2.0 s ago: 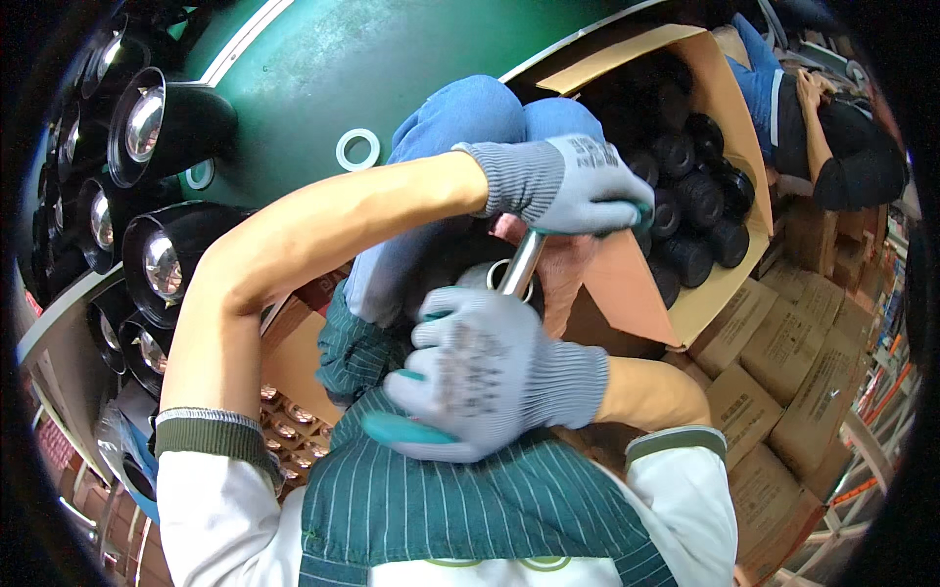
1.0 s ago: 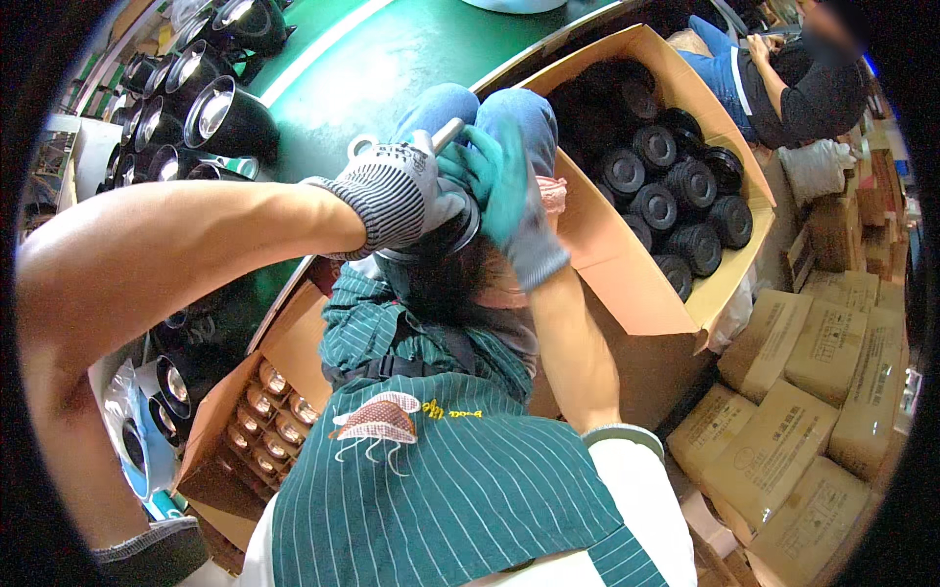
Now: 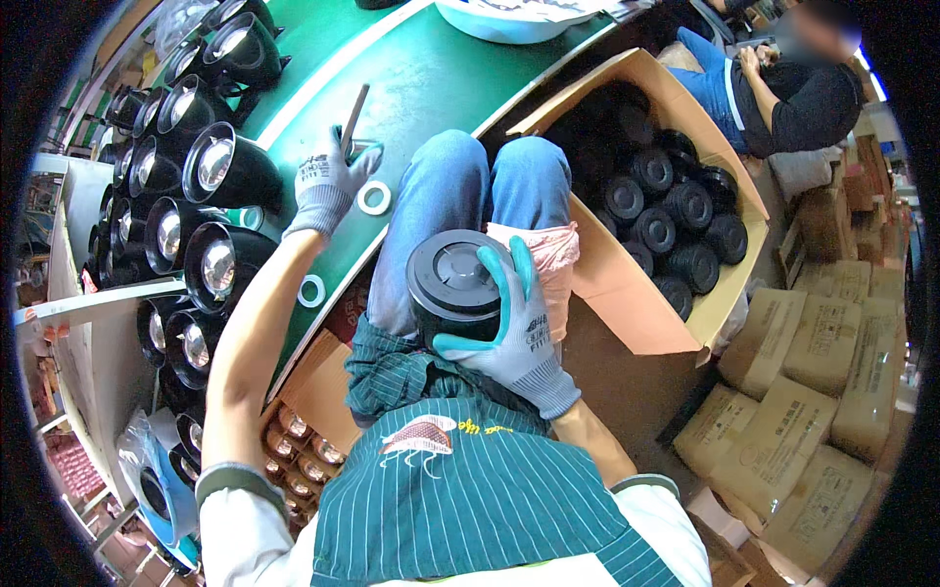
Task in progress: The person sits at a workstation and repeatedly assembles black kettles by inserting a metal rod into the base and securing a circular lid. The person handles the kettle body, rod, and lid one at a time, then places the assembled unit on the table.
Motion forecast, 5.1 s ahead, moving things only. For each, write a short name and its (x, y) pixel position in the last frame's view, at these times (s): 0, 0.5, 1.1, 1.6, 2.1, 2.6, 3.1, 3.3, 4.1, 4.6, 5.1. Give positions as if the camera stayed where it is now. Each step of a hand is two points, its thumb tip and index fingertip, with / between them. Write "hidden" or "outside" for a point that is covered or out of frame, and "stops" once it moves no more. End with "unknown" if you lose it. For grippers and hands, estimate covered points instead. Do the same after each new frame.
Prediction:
metal T-handle wrench: (352, 129) (346, 153) stops
black kettle: (458, 293) (485, 153) (321, 2) outside stops
black kettle: (242, 15) (242, 15) (242, 15) (247, 3) outside (464, 202) (445, 202) (439, 202) (421, 202) (389, 267) (404, 270)
round black lid: hidden hidden hidden hidden hidden hidden hidden hidden (560, 150) (470, 240) (490, 234)
left hand: (377, 158)/(339, 145) (385, 232)/(357, 178) outside (236, 3)/outside (193, 41)/(201, 10) (337, 257)/(333, 174) unknown
right hand: (449, 339)/(497, 248) (564, 130)/(537, 118) (471, 85)/(425, 89) (463, 87)/(424, 96) (377, 63)/outside (522, 273)/(556, 202) (602, 168)/(591, 162) (561, 161)/(585, 131) (594, 182)/(599, 142) (483, 363)/(508, 234) (531, 325)/(533, 229)

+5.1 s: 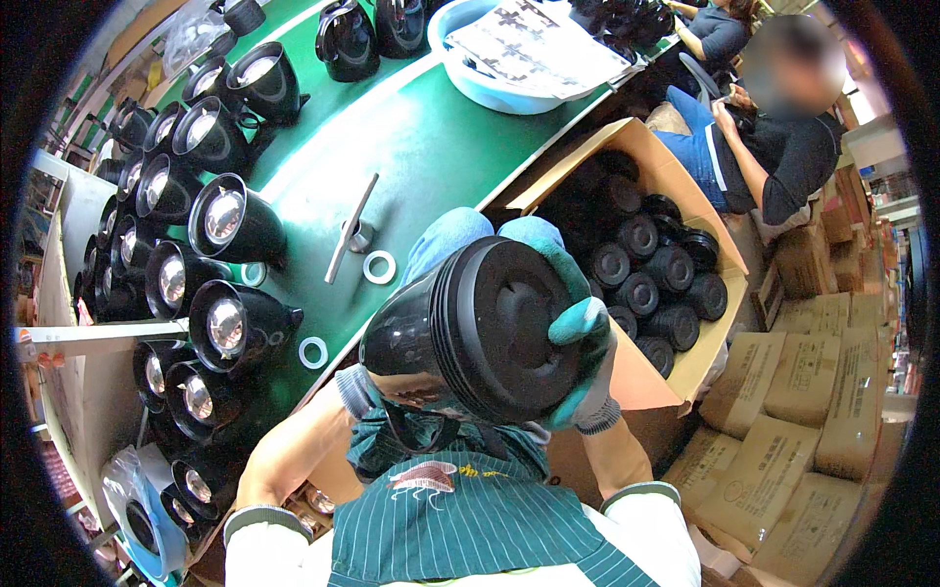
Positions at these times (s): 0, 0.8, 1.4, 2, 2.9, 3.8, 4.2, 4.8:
black kettle: (408, 338) (418, 340) (430, 341) (437, 319) (415, 313) (391, 301) (414, 309) (462, 322)
round black lid: (510, 329) (526, 322) (526, 341) (541, 309) (542, 318) (506, 284) (523, 296) (491, 325)
left hand: (444, 367)/(459, 337) (443, 373)/(466, 340) (395, 329)/(419, 313) (336, 300)/(362, 269) (379, 327)/(379, 284) (309, 301)/(329, 282) (350, 290)/(352, 254) (402, 329)/(396, 278)
right hand: (546, 411)/(545, 321) (561, 410)/(572, 321) (536, 406)/(558, 300) (541, 331)/(518, 292) (487, 405)/(514, 258) (504, 352)/(532, 249) (508, 321)/(516, 259) (573, 311)/(559, 255)

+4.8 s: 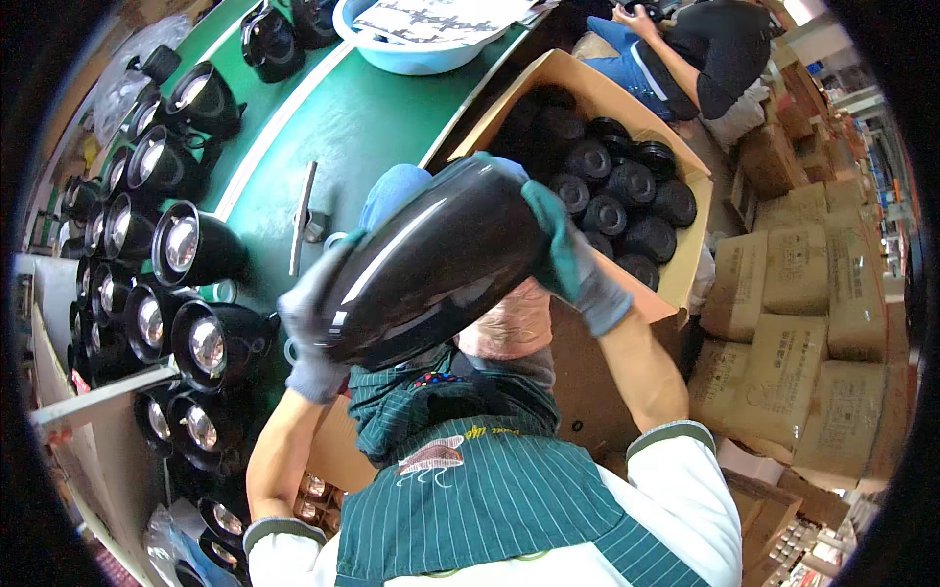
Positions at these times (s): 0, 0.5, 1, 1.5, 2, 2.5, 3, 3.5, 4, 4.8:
metal T-handle wrench: (304, 219) (300, 201) (453, 245) (450, 290) (452, 268) (430, 250) (288, 211) stops
black kettle: (426, 267) (435, 310) (441, 322) (441, 322) (441, 322) (441, 322) (445, 301) (337, 105) (303, 37) (293, 29)
black kettle: (203, 98) (203, 98) (203, 98) (203, 98) (203, 98) (203, 98) (203, 98) (203, 98) (203, 98) (271, 74)
round black lid: (455, 263) (436, 292) (439, 309) (439, 309) (439, 309) (439, 309) (445, 281) hidden hidden hidden
left hand: (370, 290)/(353, 243) (306, 224)/(284, 205) (445, 321)/(414, 240) (394, 271)/(402, 240) (485, 219)/(512, 194) (350, 142)/(383, 155) (308, 237)/(275, 228) (323, 160)/(301, 124) (305, 37)/(288, 18) (243, 120)/(240, 95)
right hand: (532, 226)/(505, 179) (452, 346)/(419, 234) (466, 186)/(432, 185) (528, 259)/(485, 277) (474, 422)/(489, 389) (486, 321)/(480, 241) (468, 348)/(457, 261) (429, 87)/(396, 111) (409, 109)/(381, 125) (355, 125)/(365, 56)

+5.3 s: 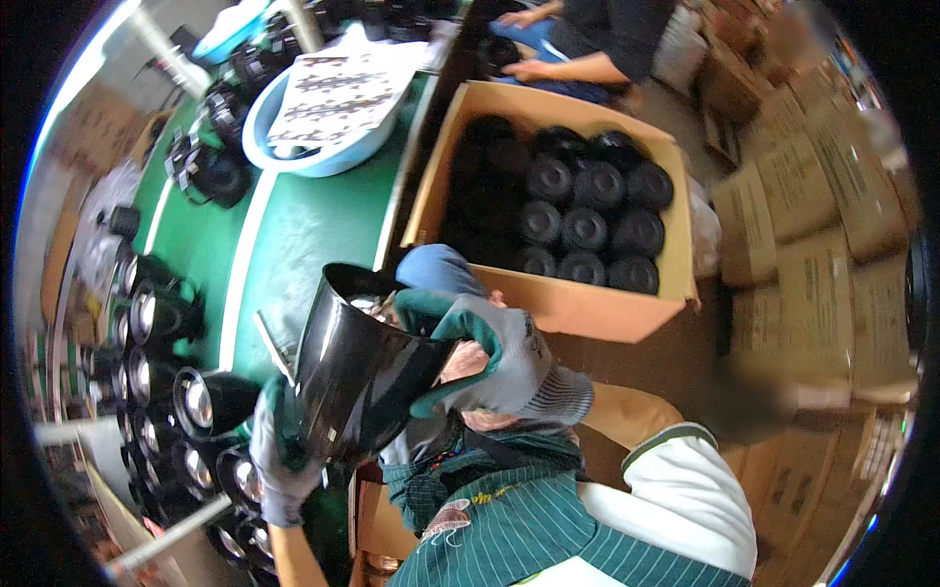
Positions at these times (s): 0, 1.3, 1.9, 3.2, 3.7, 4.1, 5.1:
black kettle: (364, 367) (370, 373) (380, 393) (391, 374) (400, 375) (411, 374) (429, 407)
round black lid: hidden (474, 220) (420, 349) (451, 313) (479, 315) (458, 343) (412, 402)
left hand: (315, 426)/(277, 384) (351, 367)/(364, 342) (375, 403)/(374, 361) (311, 408)/(301, 382) (298, 435)/(274, 408) (297, 426)/(278, 395) (303, 353)/(269, 352)
right hand: (426, 413)/(418, 303) (466, 226)/(481, 201) (429, 437)/(439, 377) (429, 376)/(405, 308) (421, 324)/(407, 311) (447, 341)/(432, 303) (415, 447)/(372, 384)

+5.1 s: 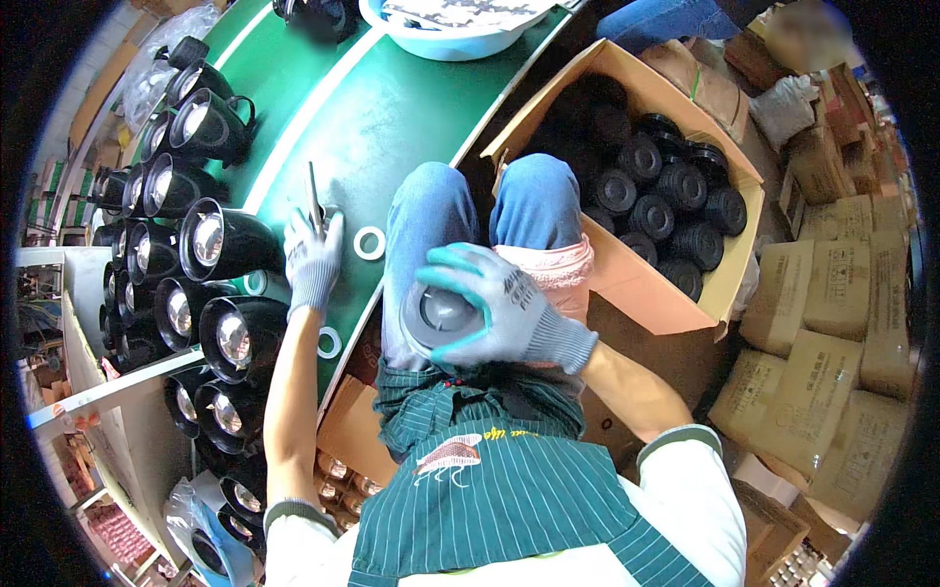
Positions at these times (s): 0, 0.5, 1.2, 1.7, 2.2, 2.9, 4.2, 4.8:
metal T-handle wrench: (314, 203) (473, 262) (449, 300) (454, 281) (467, 293) (480, 312) (322, 197) (322, 197)
black kettle: (448, 323) (471, 339) (471, 339) (471, 339) (471, 339) (471, 339) (297, 63) (285, 47)
black kettle: (195, 85) (195, 85) (195, 85) (195, 85) (195, 85) (195, 85) (195, 85) (210, 73)
round black lid: (445, 308) (473, 324) (473, 324) (473, 324) (473, 324) (473, 324) hidden hidden
left hand: (338, 224)/(300, 213) (438, 313)/(456, 244) (453, 227)/(490, 210) (531, 222)/(527, 166) (499, 297)/(453, 294) (450, 353)/(468, 281) (286, 85)/(262, 61) (214, 66)/(205, 63)
right hand: (443, 355)/(425, 270) (582, 198)/(507, 177) (523, 432)/(524, 406) (418, 446)/(404, 403) (512, 223)/(501, 193) (532, 295)/(524, 297) (440, 100)/(398, 119) (450, 107)/(405, 125)

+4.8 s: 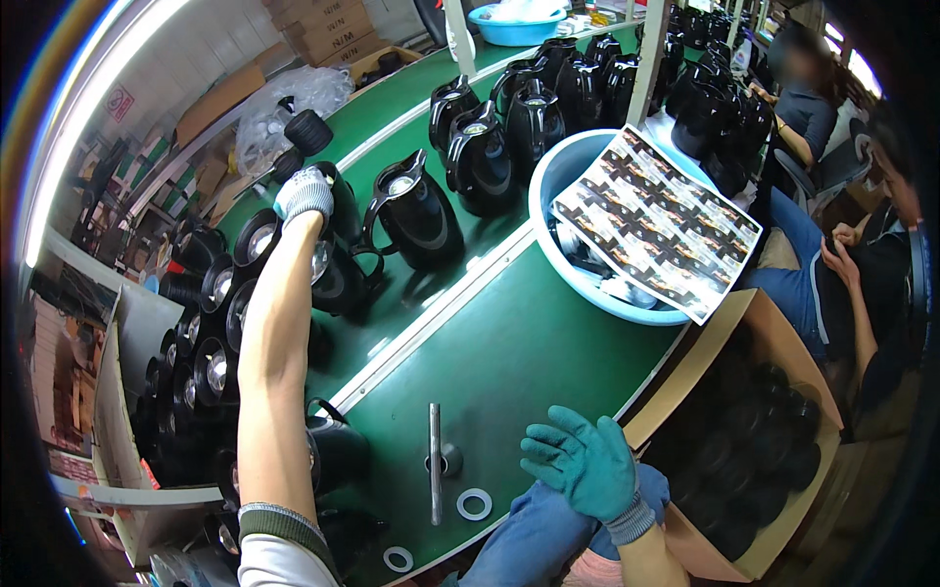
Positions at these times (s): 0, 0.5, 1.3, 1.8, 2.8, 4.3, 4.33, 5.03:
black kettle: (329, 198) (257, 161) outside (465, 540) outside outside outside (511, 576)
round black lid: hidden hidden hidden hidden outside outside outside (591, 544)
left hand: (334, 191)/(325, 178) (224, 224)/(226, 186) (445, 563)/(447, 525) (470, 552)/(470, 527) (466, 566)/(475, 557) (510, 549)/(522, 534) (512, 550)/(524, 535) (448, 555)/(454, 535)
right hand: (609, 415)/(553, 412) (515, 511)/(529, 430) outside (697, 490)/(735, 474) outside outside outside outside

